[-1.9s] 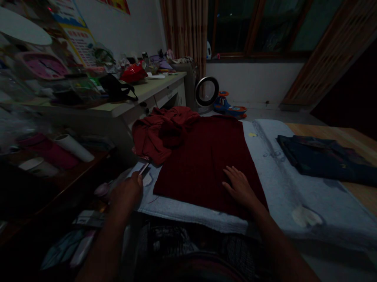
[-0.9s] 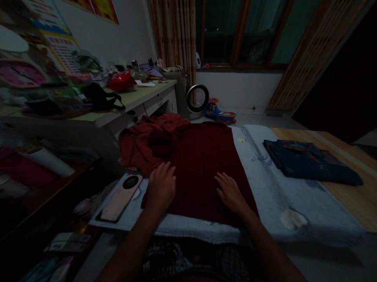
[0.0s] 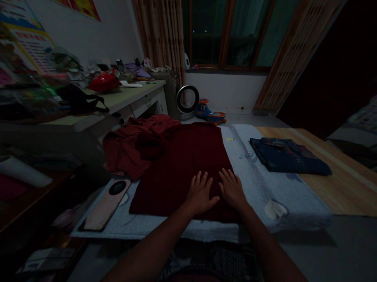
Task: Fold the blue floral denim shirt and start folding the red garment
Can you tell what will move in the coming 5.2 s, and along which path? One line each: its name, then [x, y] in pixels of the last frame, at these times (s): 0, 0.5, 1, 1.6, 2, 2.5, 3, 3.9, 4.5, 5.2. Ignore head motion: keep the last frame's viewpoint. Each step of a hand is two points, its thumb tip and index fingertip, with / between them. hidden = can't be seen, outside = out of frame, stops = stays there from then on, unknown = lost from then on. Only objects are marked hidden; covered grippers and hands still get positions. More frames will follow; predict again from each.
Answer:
right hand: [221, 183]/[219, 173] [221, 183]/[219, 173] [221, 183]/[219, 173] [222, 183]/[220, 173] [222, 183]/[220, 173] [221, 183]/[220, 173] [222, 183]/[220, 173] [221, 182]/[221, 172] [221, 183]/[221, 173] [207, 162]/[207, 154]

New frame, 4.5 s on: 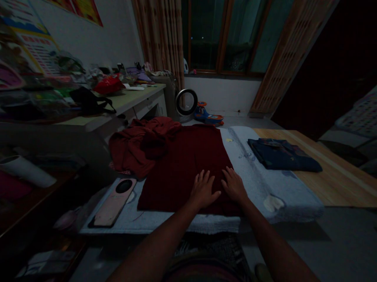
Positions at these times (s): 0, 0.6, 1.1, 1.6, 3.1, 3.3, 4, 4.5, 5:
left hand: [221, 193]/[214, 177] [221, 194]/[215, 178] [214, 161]/[216, 156] [215, 162]/[212, 155] [212, 159]/[207, 151] [212, 160]/[207, 152] [211, 149]/[212, 145] [213, 145]/[212, 143] [213, 140]/[210, 140]
right hand: [223, 181]/[222, 171] [209, 161]/[209, 154] [213, 162]/[209, 156] [216, 161]/[218, 154] [211, 152]/[209, 146] [211, 153]/[209, 147] [212, 152]/[210, 146] [213, 153]/[213, 146] [213, 153]/[214, 145]

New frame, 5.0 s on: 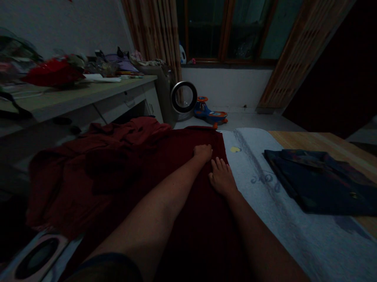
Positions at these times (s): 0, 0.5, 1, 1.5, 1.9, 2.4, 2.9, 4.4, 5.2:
left hand: [212, 150]/[209, 150] [219, 150]/[218, 144] [215, 145]/[215, 138] [208, 169]/[211, 160] [208, 172]/[208, 163] [217, 189]/[208, 170] unknown
right hand: [211, 173]/[212, 160] [211, 173]/[212, 160] [211, 174]/[214, 160] [211, 171]/[213, 160] [211, 172]/[214, 160] [211, 169]/[218, 159] [215, 168]/[226, 159] [203, 158]/[200, 151] [205, 149]/[208, 142]

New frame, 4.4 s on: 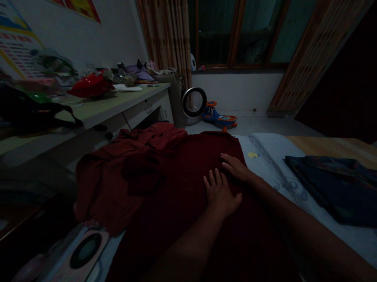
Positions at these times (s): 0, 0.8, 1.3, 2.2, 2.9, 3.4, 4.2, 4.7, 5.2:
left hand: [242, 194]/[223, 172] [241, 193]/[223, 173] [241, 193]/[222, 172] [242, 193]/[222, 172] [234, 189]/[221, 172] [231, 187]/[222, 173] [229, 187]/[222, 173] [249, 220]/[232, 194] [251, 221]/[232, 192]
right hand: [223, 163]/[218, 156] [222, 153]/[224, 147] [225, 153]/[224, 148] [220, 155]/[224, 148] [225, 174]/[223, 163] [231, 183]/[228, 171] [236, 186]/[240, 174] [237, 186]/[240, 174] [250, 185]/[253, 173]

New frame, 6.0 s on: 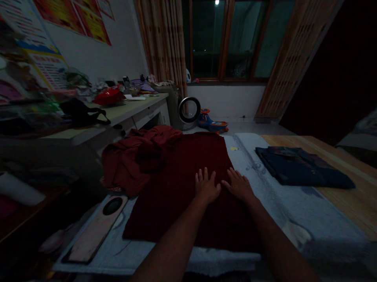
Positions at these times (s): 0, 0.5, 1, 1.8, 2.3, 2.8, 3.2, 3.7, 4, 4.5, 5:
left hand: [220, 185]/[214, 172] [225, 197]/[216, 185] [225, 203]/[217, 186] [224, 204]/[216, 187] [223, 204]/[217, 187] [231, 213]/[224, 194] stops
right hand: [223, 181]/[227, 171] [225, 181]/[229, 171] [223, 189]/[218, 178] [231, 190]/[235, 178] [226, 199]/[224, 186] [228, 199]/[225, 186] [229, 198]/[231, 185] [240, 196]/[242, 183] [230, 200]/[226, 188] stops

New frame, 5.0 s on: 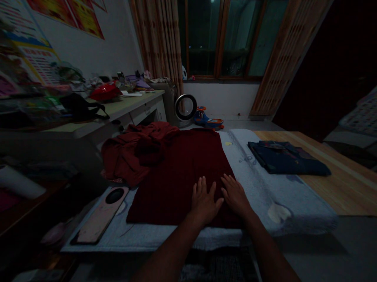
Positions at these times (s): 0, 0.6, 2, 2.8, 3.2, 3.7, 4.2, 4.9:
left hand: [222, 199]/[215, 182] [219, 185]/[215, 175] [219, 186]/[212, 174] [215, 169]/[210, 161] [215, 170]/[210, 161] [214, 170]/[210, 161] [212, 161]/[209, 157] [213, 157]/[208, 150]
right hand: [223, 189]/[221, 178] [223, 188]/[221, 178] [217, 176]/[220, 165] [219, 175]/[226, 166] [218, 160]/[218, 152] [213, 162]/[216, 155] [213, 162]/[217, 155] [222, 161]/[226, 156]

